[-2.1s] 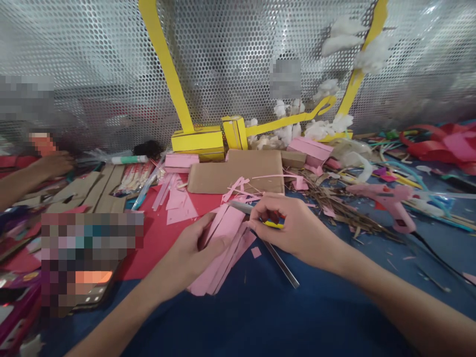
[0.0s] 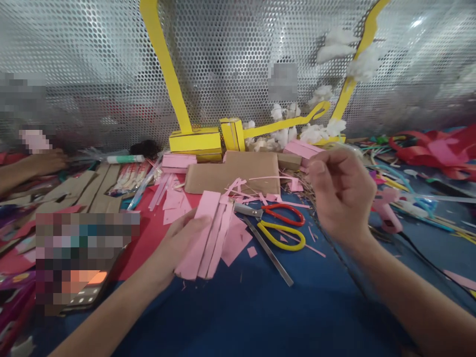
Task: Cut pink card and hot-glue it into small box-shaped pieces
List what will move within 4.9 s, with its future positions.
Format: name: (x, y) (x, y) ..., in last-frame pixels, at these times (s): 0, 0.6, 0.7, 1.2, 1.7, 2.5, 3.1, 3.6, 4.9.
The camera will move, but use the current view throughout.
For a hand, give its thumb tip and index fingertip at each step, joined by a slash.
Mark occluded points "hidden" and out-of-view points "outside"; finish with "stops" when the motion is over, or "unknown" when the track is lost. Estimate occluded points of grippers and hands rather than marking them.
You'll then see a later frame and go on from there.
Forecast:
pink card-covered cardboard box: (206, 236) (204, 230) (204, 229) (209, 242) (214, 250) (215, 250) (215, 250) (213, 246) (203, 232)
small pink card scrap: (252, 252) (251, 251) (251, 252) (246, 228) (244, 222) (244, 221) (244, 222) hidden hidden
left hand: (213, 213)/(216, 212) (206, 210)/(217, 216) (206, 210)/(216, 217) (217, 215)/(216, 215) (227, 227)/(227, 213) (229, 226)/(226, 213) (229, 227)/(227, 214) (221, 220)/(221, 215) (205, 206)/(215, 213)
right hand: (318, 163)/(312, 166) (253, 251)/(255, 252) (254, 249)/(257, 253) (252, 225)/(248, 229) (249, 221)/(254, 227) (250, 220)/(254, 228) (250, 221)/(254, 224) (266, 213)/(251, 207) (271, 207)/(271, 214)

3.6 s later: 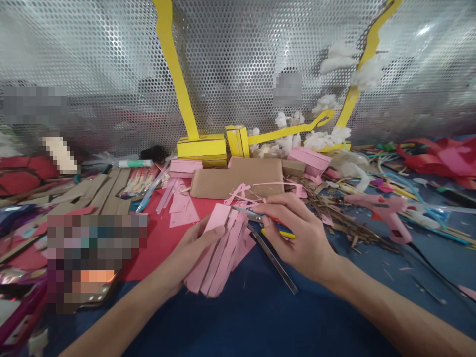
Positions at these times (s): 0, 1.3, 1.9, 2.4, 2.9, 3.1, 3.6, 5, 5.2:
pink card-covered cardboard box: (217, 250) (208, 236) (208, 235) (216, 251) (217, 256) (218, 259) (218, 256) (226, 267) (228, 270)
slim metal craft knife: (275, 262) (275, 262) (289, 250) (273, 201) (271, 206) (271, 206) (269, 207) (268, 214) (267, 216)
left hand: (225, 225)/(225, 220) (211, 210)/(220, 218) (209, 212)/(218, 218) (224, 224)/(222, 222) (228, 229)/(230, 219) (229, 232)/(233, 222) (228, 231)/(232, 221) (239, 245)/(241, 220) (241, 253)/(243, 225)
right hand: (269, 219)/(255, 213) (274, 214)/(275, 221) (270, 226)/(280, 239) (274, 193)/(271, 205) (272, 196)/(268, 210) (272, 196)/(269, 211) (269, 198)/(269, 213) (266, 202)/(270, 219) (265, 202)/(272, 220)

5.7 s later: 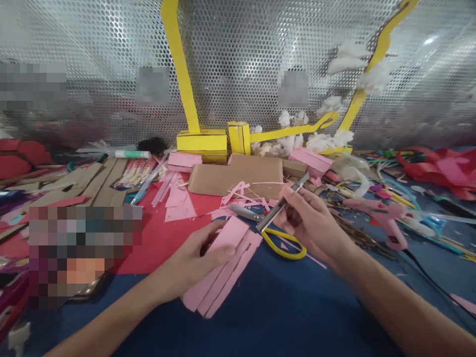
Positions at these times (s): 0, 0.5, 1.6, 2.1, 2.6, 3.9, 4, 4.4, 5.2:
pink card-covered cardboard box: (222, 267) (216, 266) (213, 250) (212, 249) (211, 246) (201, 236) (202, 235) (206, 235) (196, 222)
slim metal craft knife: (282, 203) (269, 213) (284, 217) (304, 227) (289, 195) (281, 211) (284, 211) (270, 238) (262, 250)
left hand: (236, 245)/(240, 222) (234, 246)/(238, 234) (223, 224)/(222, 222) (221, 224)/(222, 224) (215, 223)/(227, 227) (203, 206)/(224, 221) (202, 205)/(222, 218) (206, 214)/(212, 201) (179, 189)/(193, 191)
right hand: (282, 188)/(284, 207) (268, 200)/(266, 211) (294, 192)/(286, 204) (309, 194)/(302, 209) (301, 182)/(297, 189) (258, 214)/(273, 225) (260, 213)/(271, 225) (253, 225)/(244, 219) (275, 197)/(273, 195)

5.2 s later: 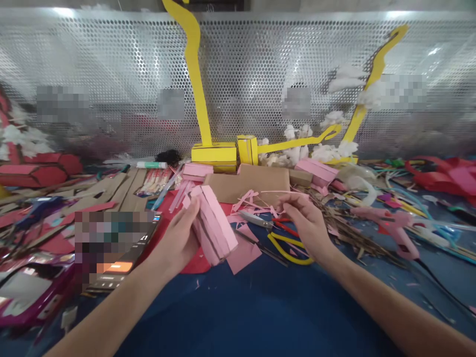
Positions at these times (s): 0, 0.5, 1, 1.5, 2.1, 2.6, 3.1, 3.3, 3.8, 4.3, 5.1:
pink card-covered cardboard box: (213, 225) (234, 247) (250, 261) (254, 255) (258, 256) (255, 244) (256, 245) (236, 234) (222, 230) (219, 239) (217, 241)
scissors with red and yellow handles: (274, 231) (274, 231) (274, 231) (274, 231) (274, 231) (274, 231) (274, 231) (274, 231) (278, 220) (279, 224) (276, 226)
left hand: (199, 195)/(209, 197) (236, 227)/(238, 211) (250, 247)/(254, 222) (252, 264)/(253, 221) (250, 276)/(253, 232) (258, 268)/(255, 224) (261, 270)/(251, 218) (239, 228)/(228, 203) (224, 211)/(219, 199) (235, 231)/(232, 213) (234, 238)/(233, 211)
right hand: (283, 204)/(281, 203) (262, 237)/(252, 224) (261, 244)/(257, 239) (269, 253)/(269, 248) (272, 282)/(267, 236) (270, 261)/(264, 229) (279, 252)/(266, 227) (280, 226)/(280, 220) (300, 235)/(292, 228) (281, 236)/(278, 210) (280, 240)/(280, 212)

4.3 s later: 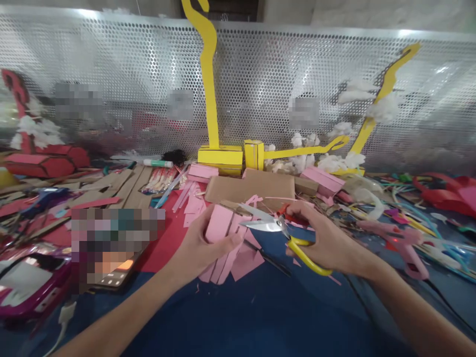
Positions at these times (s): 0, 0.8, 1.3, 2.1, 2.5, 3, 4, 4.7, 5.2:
right hand: (285, 243)/(284, 217) (284, 248)/(285, 219) (281, 244)/(287, 223) (278, 242)/(286, 218) (279, 241)/(286, 224) (281, 237)/(295, 233) (280, 236)/(285, 220) (282, 232)/(284, 220) (283, 231)/(286, 225)

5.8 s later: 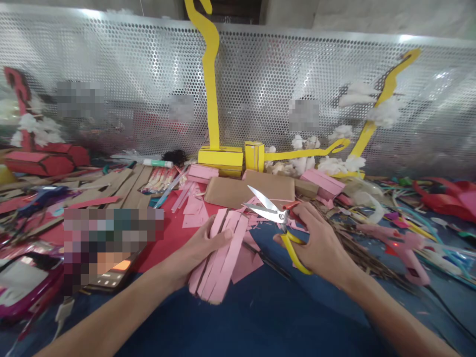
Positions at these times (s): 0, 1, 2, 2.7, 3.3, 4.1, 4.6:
pink card-covered cardboard box: (219, 256) (238, 251) (254, 265) (261, 266) (261, 268) (250, 250) (243, 251)
scissors with red and yellow handles: (285, 221) (277, 227) stops
left hand: (236, 230)/(235, 220) (242, 238)/(240, 212) (262, 291)/(257, 242) (251, 277)/(258, 241) (255, 290)/(258, 243) (241, 234)/(244, 211) (243, 241)/(240, 211)
right hand: (277, 233)/(283, 213) (264, 259)/(257, 231) (264, 284)/(264, 245) (263, 285)/(269, 248) (270, 303)/(270, 250) (258, 266)/(260, 227) (254, 279)/(252, 236)

